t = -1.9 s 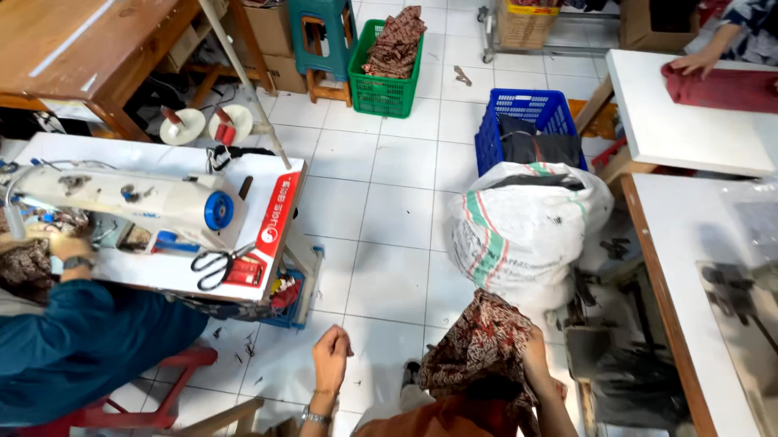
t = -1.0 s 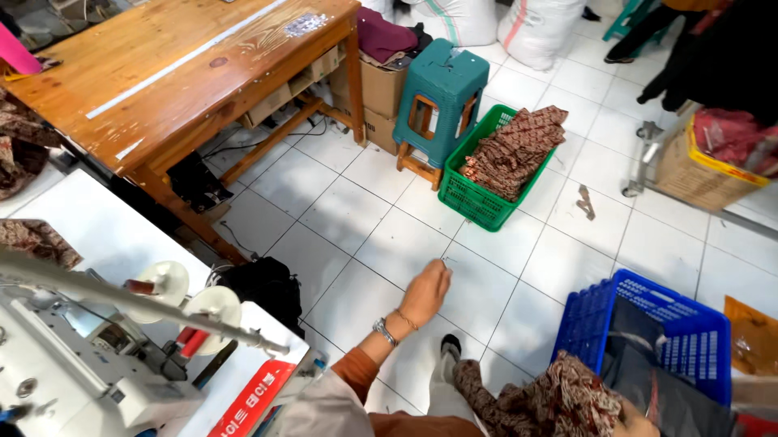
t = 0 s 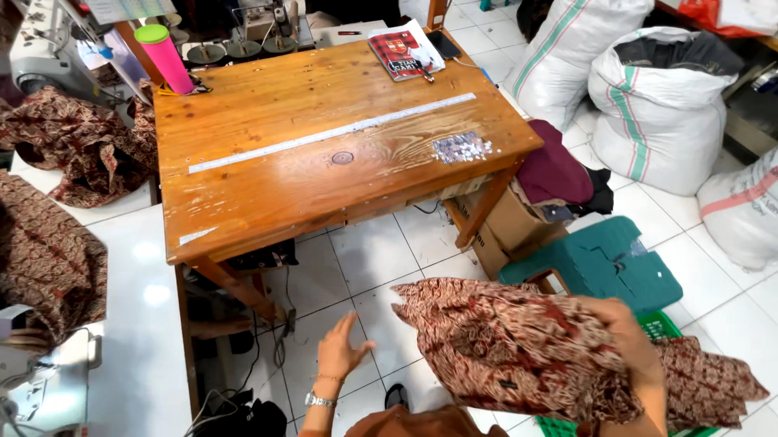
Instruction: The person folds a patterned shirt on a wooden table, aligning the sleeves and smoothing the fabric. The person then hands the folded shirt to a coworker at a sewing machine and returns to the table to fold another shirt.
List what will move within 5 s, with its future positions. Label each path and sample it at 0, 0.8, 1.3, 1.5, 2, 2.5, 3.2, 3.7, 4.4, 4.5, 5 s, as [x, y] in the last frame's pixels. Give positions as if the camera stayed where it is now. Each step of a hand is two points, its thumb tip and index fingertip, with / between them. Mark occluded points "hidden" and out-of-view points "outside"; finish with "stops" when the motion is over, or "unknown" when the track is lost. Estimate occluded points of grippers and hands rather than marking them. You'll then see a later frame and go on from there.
red and cream batik long-sleeved shirt: [517, 346] [375, 151] [367, 135] [374, 150] [376, 159] [415, 127] [329, 162] [320, 164] [314, 131] [316, 141] [333, 180]
left hand: [377, 347]/[356, 320] [369, 167]/[359, 154] [391, 132]/[387, 145] [433, 173]/[416, 157] [390, 189]/[395, 164] [308, 163]/[308, 161] [295, 200]/[276, 181] [235, 185]/[218, 178] [180, 169]/[172, 163] [191, 177]/[182, 164] [252, 198]/[237, 183]
right hand: [564, 332]/[545, 306] [393, 155]/[389, 138] [478, 135]/[476, 138] [426, 119]/[427, 116] [424, 143]/[410, 147] [438, 57]/[432, 47] [413, 174]/[415, 172] [411, 115]/[408, 105] [429, 73]/[426, 69] [430, 110]/[425, 104] [447, 95]/[446, 92]

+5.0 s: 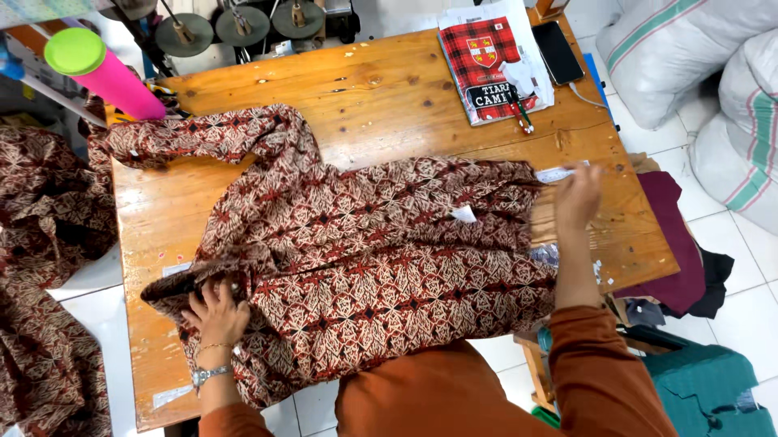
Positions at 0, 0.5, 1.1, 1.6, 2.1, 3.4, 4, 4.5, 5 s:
left hand: [246, 303]/[226, 278] [265, 247]/[245, 236] [222, 217]/[179, 191] [162, 244]/[148, 251] [130, 248]/[127, 246] [139, 327]/[138, 337] [249, 315]/[218, 314] [210, 273]/[207, 302] [220, 294]/[202, 301]
right hand: [549, 187]/[549, 182] [486, 209]/[475, 184] [503, 193]/[490, 180] [500, 182]/[501, 168] [506, 186]/[497, 178] [532, 242]/[543, 237] [531, 262]/[538, 238] [531, 223]/[537, 227] [523, 241]/[532, 242]

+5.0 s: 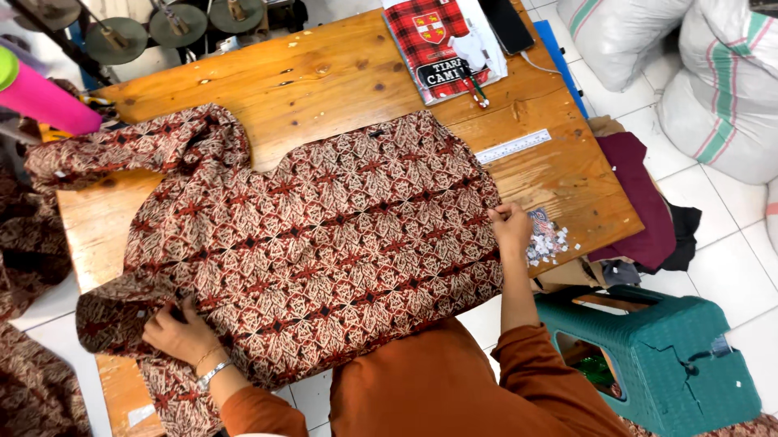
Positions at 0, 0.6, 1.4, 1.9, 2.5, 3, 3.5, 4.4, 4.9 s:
red and cream batik long-sleeved shirt: [322, 249] [322, 255] [360, 261] [344, 269] [309, 267] [328, 211] [319, 222] [304, 216] [300, 227]
left hand: [188, 301]/[169, 311] [180, 307]/[162, 317] [335, 236]/[329, 195] [175, 388]/[134, 391] [330, 254]/[314, 228] [320, 182]/[304, 162] [331, 189]/[316, 169] [409, 224]/[406, 193] [382, 243]/[387, 235]
right hand: [490, 212]/[499, 212] [495, 216]/[503, 206] [393, 327]/[391, 322] [333, 311]/[329, 276] [364, 228]/[352, 221] [401, 87]/[404, 83] [478, 94]/[509, 70] [505, 47]/[531, 36] [353, 181]/[346, 153]

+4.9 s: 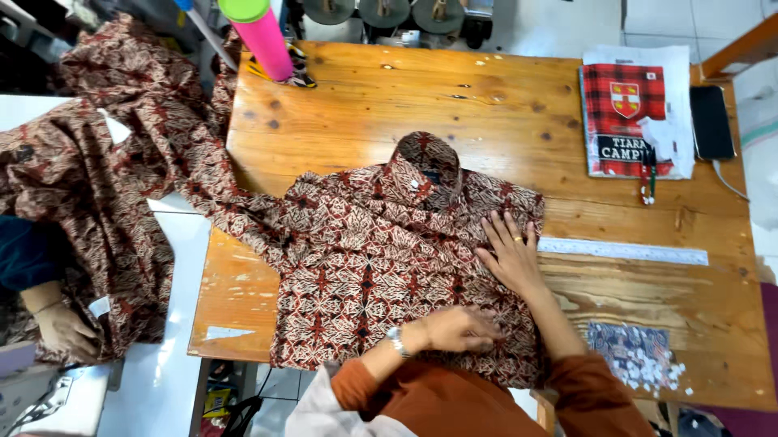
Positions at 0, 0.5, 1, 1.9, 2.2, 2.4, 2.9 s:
red and cream batik long-sleeved shirt: [407, 267] [401, 264] [403, 265] [420, 301] [421, 295] [420, 304] [418, 304]
left hand: [477, 328]/[486, 321] [177, 289]/[174, 289] [247, 277]/[242, 286] [305, 344]/[296, 345] [308, 348]/[297, 343] [309, 355]/[289, 339] [306, 360]/[308, 344]
right hand: [477, 249]/[482, 217] [522, 213]/[528, 206] [516, 166]/[519, 166] [492, 276]/[508, 255] outside outside outside

